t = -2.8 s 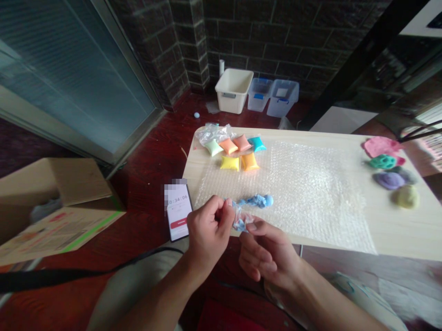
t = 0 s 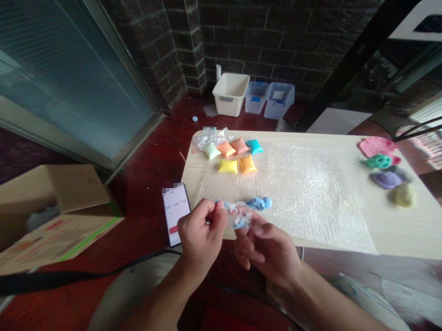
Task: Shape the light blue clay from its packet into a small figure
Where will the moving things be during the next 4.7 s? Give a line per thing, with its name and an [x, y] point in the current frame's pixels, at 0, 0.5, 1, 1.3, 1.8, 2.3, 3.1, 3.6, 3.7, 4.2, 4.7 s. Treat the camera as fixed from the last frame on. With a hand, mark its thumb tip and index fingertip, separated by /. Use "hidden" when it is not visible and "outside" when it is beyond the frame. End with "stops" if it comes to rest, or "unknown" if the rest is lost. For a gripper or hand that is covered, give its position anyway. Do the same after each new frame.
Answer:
clear plastic packet with light blue clay remnants: [238, 216] [241, 223] [233, 224] [231, 221] [239, 225] [238, 221] [237, 223] [238, 228] stops
right hand: [253, 233]/[239, 220] [239, 247]/[236, 241] [234, 248]/[237, 247] [233, 251]/[230, 244] [226, 260]/[231, 238] [236, 241]/[230, 243] [244, 242]/[232, 228] [242, 252]/[237, 240] [239, 253]/[233, 235] [235, 257]/[231, 248] [235, 252]/[228, 241]

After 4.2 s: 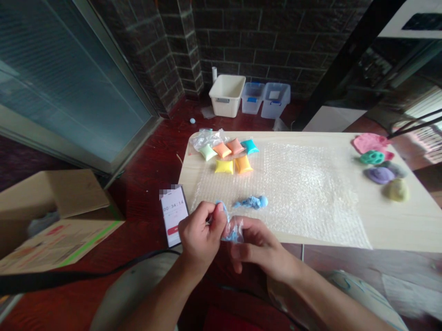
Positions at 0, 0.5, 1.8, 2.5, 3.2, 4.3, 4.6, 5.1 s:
clear plastic packet with light blue clay remnants: [232, 228] [231, 226] [228, 228] [229, 231] [226, 228] [234, 207] [246, 201] [244, 204]
left hand: [219, 206]/[218, 223] [213, 203]/[213, 220] [216, 203]/[215, 220] [217, 204]/[215, 220] [214, 201]/[212, 216] unknown
right hand: [228, 254]/[226, 246] [229, 250]/[223, 239] [229, 253]/[225, 242] [227, 254]/[228, 247] [219, 256]/[222, 235] [243, 215]/[238, 218] [252, 214]/[254, 215] [257, 215]/[257, 214]

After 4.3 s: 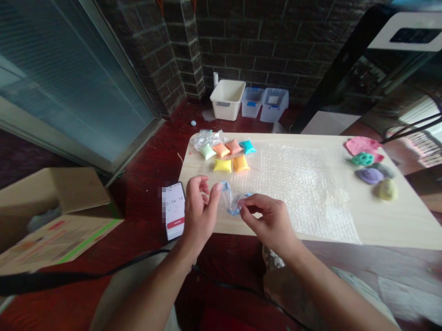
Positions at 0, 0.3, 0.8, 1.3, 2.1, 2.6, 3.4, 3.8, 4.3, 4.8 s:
clear plastic packet with light blue clay remnants: [231, 200] [242, 196] [240, 198] [242, 195] [246, 203] [247, 202] [241, 194] stops
right hand: [239, 208]/[234, 211] [248, 207]/[250, 208] [253, 208]/[252, 207] [249, 204]/[242, 207] [253, 215]/[254, 218] [255, 197]/[254, 209] [256, 194]/[255, 190] [241, 207]/[245, 198] [246, 204]/[244, 201] [245, 202]/[244, 195]

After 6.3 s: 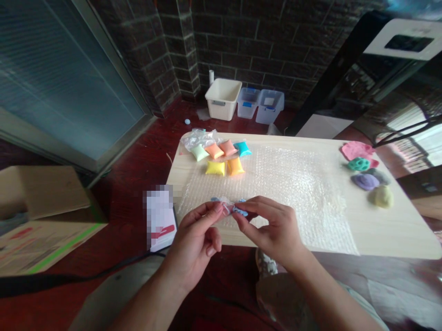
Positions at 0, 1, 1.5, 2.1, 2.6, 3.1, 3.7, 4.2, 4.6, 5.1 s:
clear plastic packet with light blue clay remnants: [227, 207] [225, 207] [225, 205] [224, 202] [221, 203] [224, 209] [219, 211] [219, 215] [215, 212] [217, 209]
left hand: [227, 205]/[224, 210] [229, 208]/[228, 213] [222, 206]/[220, 209] [229, 204]/[225, 209] [225, 202]/[221, 208] [228, 207]/[225, 215] [219, 204]/[220, 212] [221, 209]/[223, 221] [217, 206]/[220, 218] [216, 203]/[221, 215]
right hand: [238, 215]/[233, 210] [237, 216]/[234, 215] [240, 204]/[237, 209] [232, 213]/[233, 215] [235, 213]/[228, 208] [235, 218]/[232, 221] [232, 221]/[225, 216] [231, 229]/[227, 229] [229, 226]/[223, 224] [227, 221]/[226, 214]

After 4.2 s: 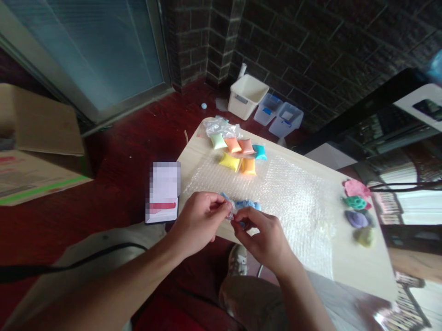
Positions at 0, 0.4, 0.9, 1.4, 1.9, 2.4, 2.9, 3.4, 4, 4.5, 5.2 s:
clear plastic packet with light blue clay remnants: [230, 208] [228, 203] [230, 201] [234, 202] [233, 198] [242, 202] [239, 200] [238, 198] [239, 202] [235, 204] [234, 203]
left hand: [235, 203]/[233, 215] [233, 199]/[231, 211] [234, 196]/[233, 208] [238, 199]/[235, 211] [238, 197]/[233, 202] [246, 200]/[237, 207] [246, 209]/[239, 215] [245, 203]/[238, 210] [242, 200]/[234, 209] [242, 202]/[233, 211] [239, 200]/[231, 207]
right hand: [237, 224]/[234, 223] [237, 221]/[232, 218] [237, 216]/[236, 209] [241, 217]/[237, 213] [244, 215]/[238, 211] [247, 218]/[245, 211] [246, 216]/[243, 211] [248, 213]/[240, 206] [245, 220]/[242, 212] [241, 220]/[241, 217] [243, 219]/[237, 208]

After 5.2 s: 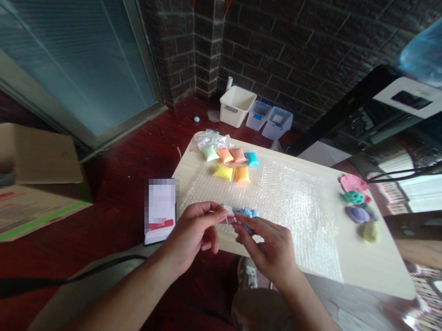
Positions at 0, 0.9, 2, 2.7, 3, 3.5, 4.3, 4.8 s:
clear plastic packet with light blue clay remnants: [227, 214] [227, 206] [222, 197] [226, 192] [231, 186] [234, 184] [251, 205] [254, 209]
left hand: [231, 210]/[225, 218] [229, 206]/[223, 212] [221, 196]/[216, 201] [228, 192]/[222, 194] [232, 189]/[229, 184] [232, 186]/[230, 183] [247, 205]/[242, 206] [251, 206]/[244, 207]
right hand: [238, 229]/[231, 218] [238, 222]/[236, 212] [254, 200]/[250, 207] [261, 201]/[259, 200] [247, 207]/[248, 203] [246, 212]/[240, 203] [255, 213]/[250, 213] [264, 209]/[262, 222]

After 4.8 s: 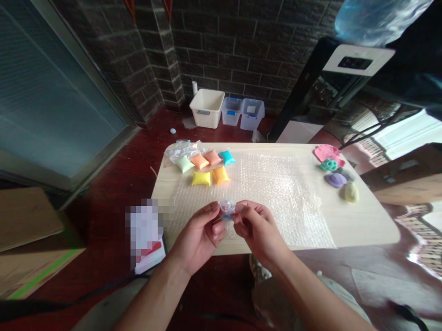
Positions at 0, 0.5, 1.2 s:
left hand: [222, 208]/[219, 210] [223, 211]/[219, 213] [227, 213]/[218, 221]
right hand: [236, 207]/[238, 219] [233, 209]/[237, 222] [228, 219]/[236, 223]

